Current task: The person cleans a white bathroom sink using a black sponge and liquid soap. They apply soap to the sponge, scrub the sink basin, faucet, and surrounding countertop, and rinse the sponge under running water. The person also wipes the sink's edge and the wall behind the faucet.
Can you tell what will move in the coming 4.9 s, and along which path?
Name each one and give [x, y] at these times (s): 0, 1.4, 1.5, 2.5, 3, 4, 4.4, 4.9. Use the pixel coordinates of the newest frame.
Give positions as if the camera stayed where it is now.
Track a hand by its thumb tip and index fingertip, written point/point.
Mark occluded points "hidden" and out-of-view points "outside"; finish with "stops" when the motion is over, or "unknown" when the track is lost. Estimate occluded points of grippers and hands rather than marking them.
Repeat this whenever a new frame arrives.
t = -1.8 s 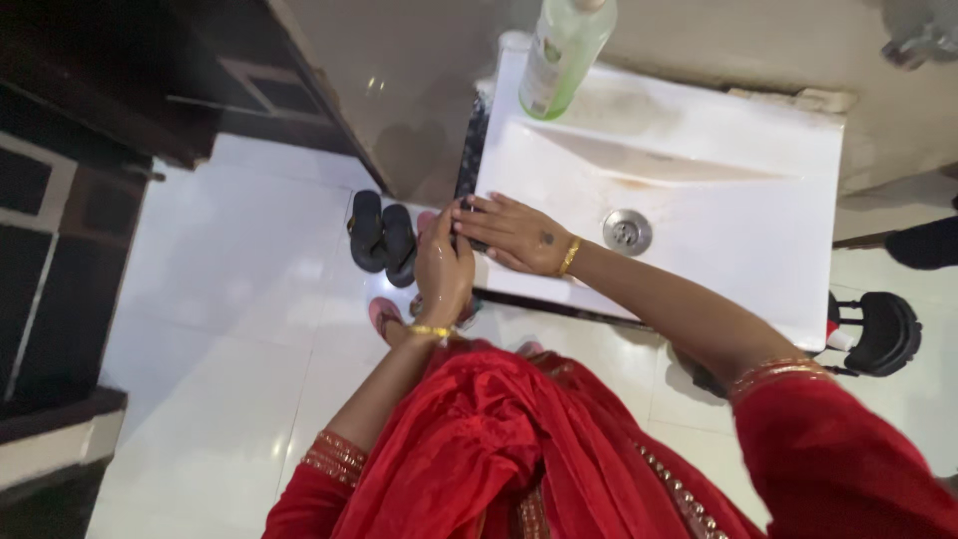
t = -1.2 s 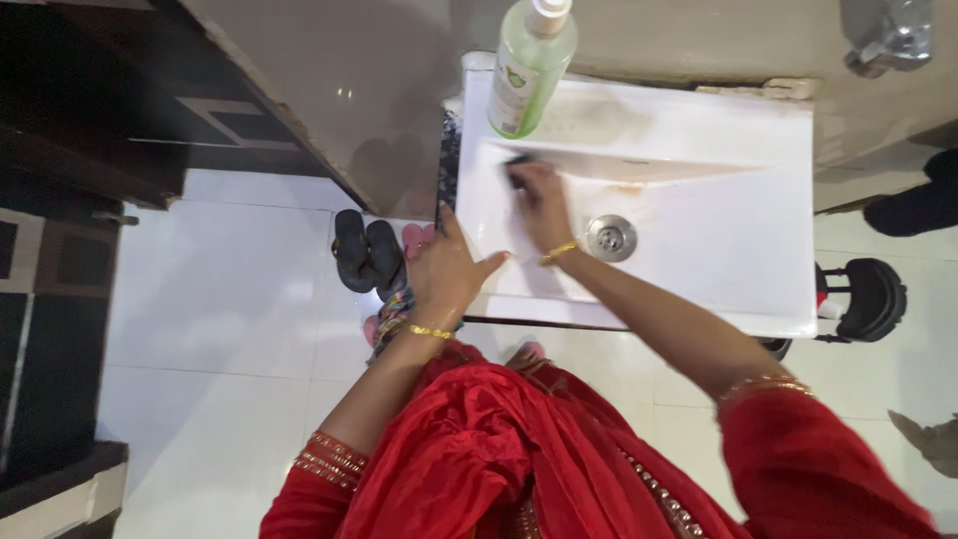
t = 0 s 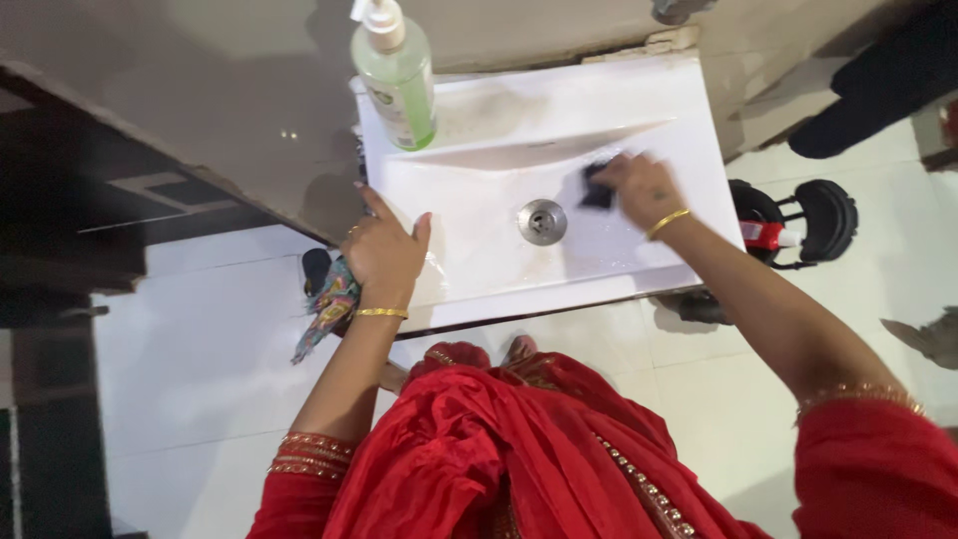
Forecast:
black scrub sponge: [599, 184] [622, 76] [655, 72] outside outside outside outside outside
multicolored patterned cloth: [329, 304] [332, 297] [332, 297] [340, 295] [339, 292] [337, 289] [342, 287] [348, 292]
left hand: [428, 217]/[354, 184] [427, 208]/[357, 177] [427, 205]/[357, 173] [436, 205]/[366, 173] [433, 203]/[362, 171] [438, 207]/[369, 170] [438, 198]/[367, 165] [441, 201]/[371, 173]
right hand: [615, 181]/[595, 178] [618, 92]/[630, 57] [629, 85]/[655, 54] outside outside outside outside outside

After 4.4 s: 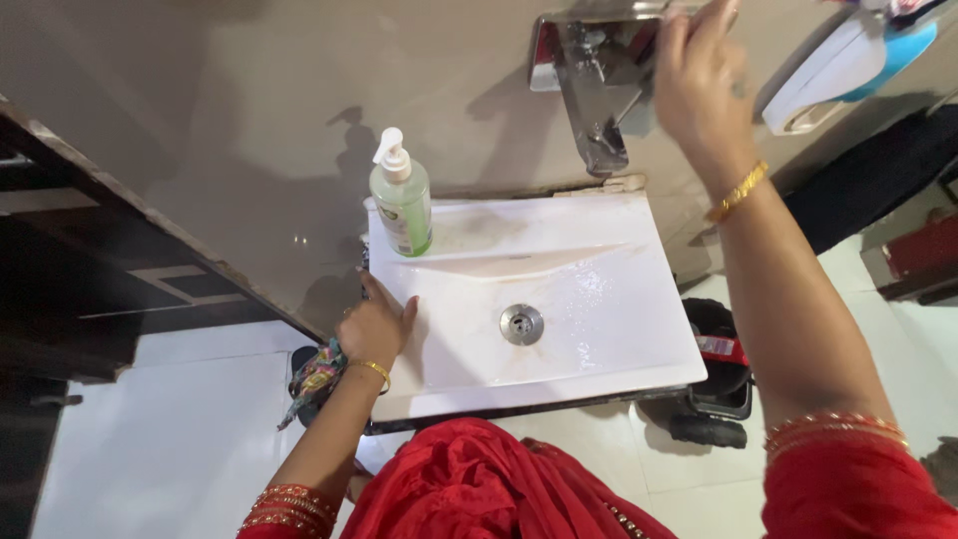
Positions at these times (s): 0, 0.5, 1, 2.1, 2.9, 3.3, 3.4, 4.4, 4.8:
black scrub sponge: [623, 30] outside hidden hidden [641, 144] [704, 59] [723, 61] [504, 251] [509, 283]
multicolored patterned cloth: [314, 380] [319, 386] [319, 387] [317, 382] [324, 385] [330, 391] [328, 397] [337, 375] [335, 400]
left hand: [414, 301]/[353, 269] [416, 304]/[356, 276] [417, 302]/[358, 279] [414, 299]/[358, 277] [422, 307]/[367, 286] [425, 311]/[370, 291] [422, 313]/[367, 295] [404, 294]/[380, 299] [403, 324]/[391, 312]
right hand: [666, 47]/[676, 16] [695, 4]/outside [567, 109]/[605, 67] [566, 120]/[559, 101] [637, 124]/[675, 98] [713, 79]/[725, 56] [744, 65]/[737, 56] [518, 273]/[510, 248] [505, 278]/[505, 275]

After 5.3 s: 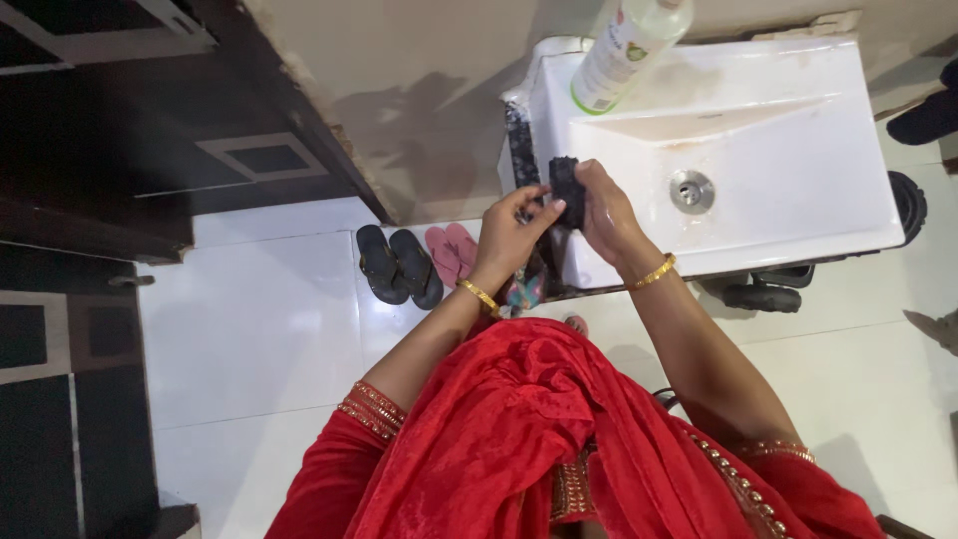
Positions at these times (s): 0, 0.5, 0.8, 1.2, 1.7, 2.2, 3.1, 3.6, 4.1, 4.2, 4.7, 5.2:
black scrub sponge: [566, 190] [544, 205] [546, 201] [553, 131] [577, 197] [597, 252] hidden hidden [762, 238] [791, 228] [791, 200] [780, 103]
multicolored patterned cloth: [521, 290] [464, 278] [506, 290] [498, 288] [454, 300] [455, 304] [440, 193] [458, 190] [443, 181] [436, 182] [438, 219] [465, 252]
left hand: [559, 208]/[547, 189] [547, 228]/[511, 161] [544, 221]/[500, 152] [499, 215]/[481, 190] [444, 232]/[433, 216] [459, 232]/[450, 210] [544, 235]/[551, 212] [555, 238]/[570, 210] [544, 253]/[571, 195] [546, 248]/[560, 192] [554, 277]/[548, 219] [581, 302]/[566, 246]
right hand: [583, 166]/[571, 173] [561, 195]/[563, 193] [564, 195]/[559, 194] [569, 146]/[569, 130] [559, 173]/[566, 177] [587, 290]/[582, 264] [701, 247]/[696, 227] [685, 257]/[711, 252] [759, 225]/[782, 246] [780, 216]/[790, 232] [769, 223]/[805, 189] [765, 102]/[748, 91]

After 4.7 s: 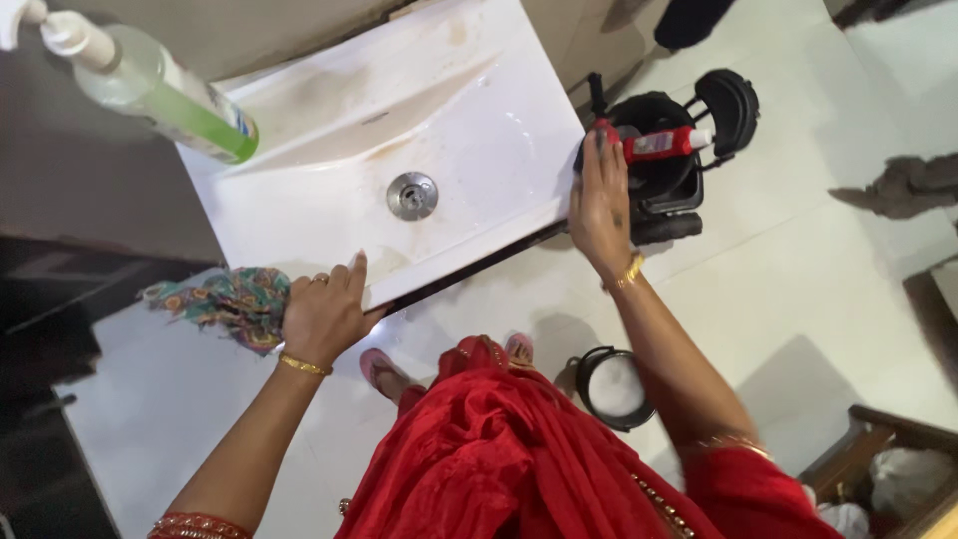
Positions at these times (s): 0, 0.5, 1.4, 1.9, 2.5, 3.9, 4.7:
black scrub sponge: [587, 153] [561, 54] outside outside outside outside [541, 80]
multicolored patterned cloth: [232, 302] [273, 325] [300, 326] [305, 320] [310, 306] [298, 310] [285, 315]
left hand: [391, 308]/[361, 254] [425, 323]/[388, 275] [448, 323]/[410, 274] [458, 318]/[412, 266] [460, 307]/[420, 259] [453, 316]/[407, 271] [437, 312]/[392, 279]
right hand: [578, 181]/[594, 139] [542, 59]/[532, 51] outside outside outside outside [563, 91]/[550, 83]

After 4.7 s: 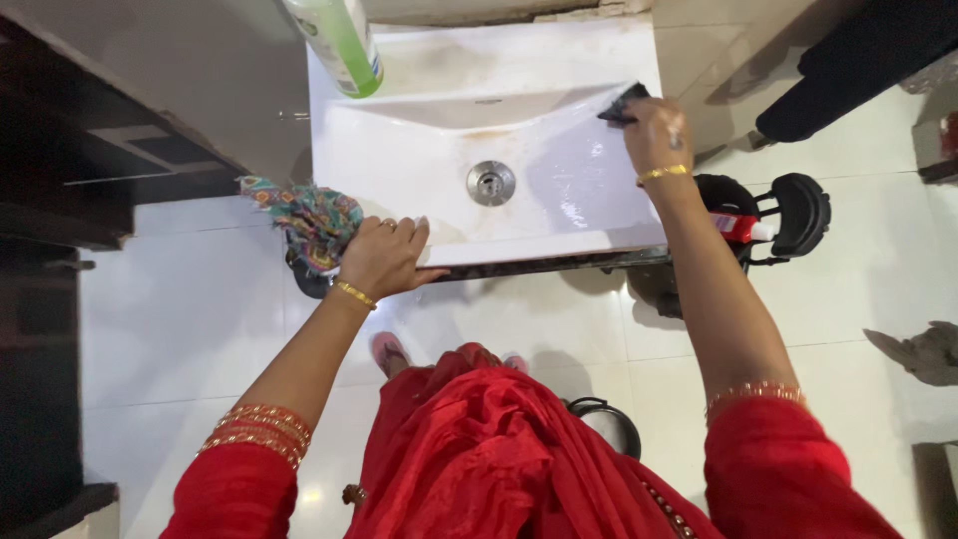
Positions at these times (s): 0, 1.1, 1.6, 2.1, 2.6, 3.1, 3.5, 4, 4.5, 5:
black scrub sponge: [624, 105] [536, 249] [525, 258] [655, 242] [503, 261] [477, 221] [481, 257] hidden hidden hidden
multicolored patterned cloth: [310, 217] [268, 190] [288, 211] [329, 310] [348, 289] [367, 268] [385, 301] [395, 285] [429, 287] [419, 288]
left hand: [444, 274]/[417, 227] [405, 246]/[392, 209] [422, 262]/[403, 231] [410, 256]/[374, 237] [394, 277]/[394, 257] [379, 210]/[376, 210] [352, 269]/[352, 256] [495, 309]/[495, 257] [511, 314]/[513, 268] [518, 317]/[504, 280]
right hand: [640, 122]/[632, 111] [515, 261]/[521, 250] [503, 268]/[516, 256] [638, 242]/[646, 245] [495, 274]/[504, 271] [459, 247]/[475, 214] [511, 238]/[552, 230] [528, 271]/[563, 280] [510, 277]/[531, 271] [480, 280]/[494, 271]

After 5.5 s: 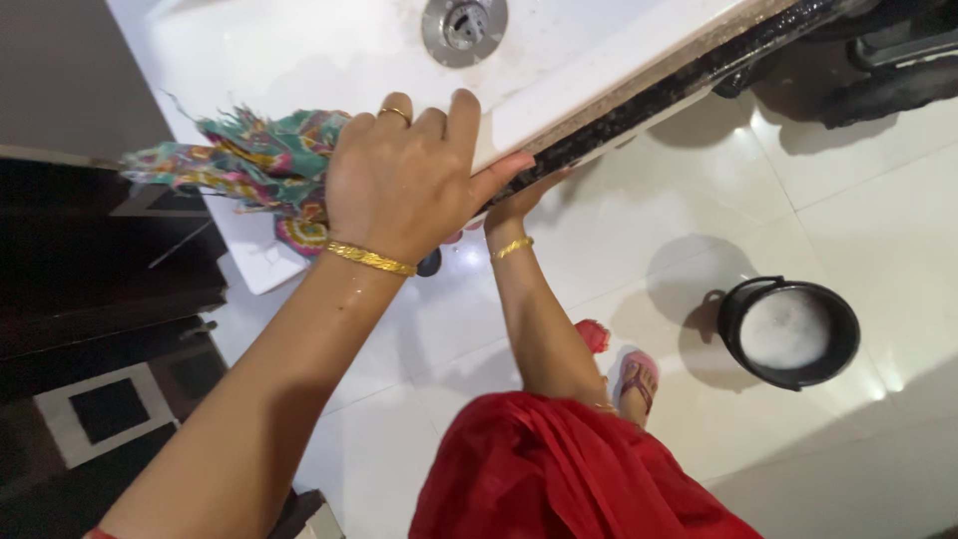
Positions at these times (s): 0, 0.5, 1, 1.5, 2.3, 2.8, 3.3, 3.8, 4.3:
black scrub sponge: hidden hidden hidden [503, 201] [503, 193] [494, 195] [471, 208] [451, 223] [450, 221]
multicolored patterned cloth: [254, 168] [246, 153] [249, 149] [156, 122] [159, 103] [153, 100] [155, 104] [154, 96] [159, 97]
left hand: [528, 163]/[453, 123] [520, 141]/[441, 115] [491, 176]/[450, 130] [379, 217]/[403, 120] [377, 207]/[409, 110] [379, 203]/[412, 103] [383, 200]/[417, 97] [383, 196]/[419, 87] [384, 197]/[425, 95]
right hand: [505, 162]/[498, 141] [550, 144]/[529, 127] [509, 194]/[495, 176] [520, 194]/[525, 193] [517, 182]/[521, 177] [520, 181]/[528, 173] [489, 195]/[494, 189] [447, 209]/[454, 204] [464, 208]/[470, 199]

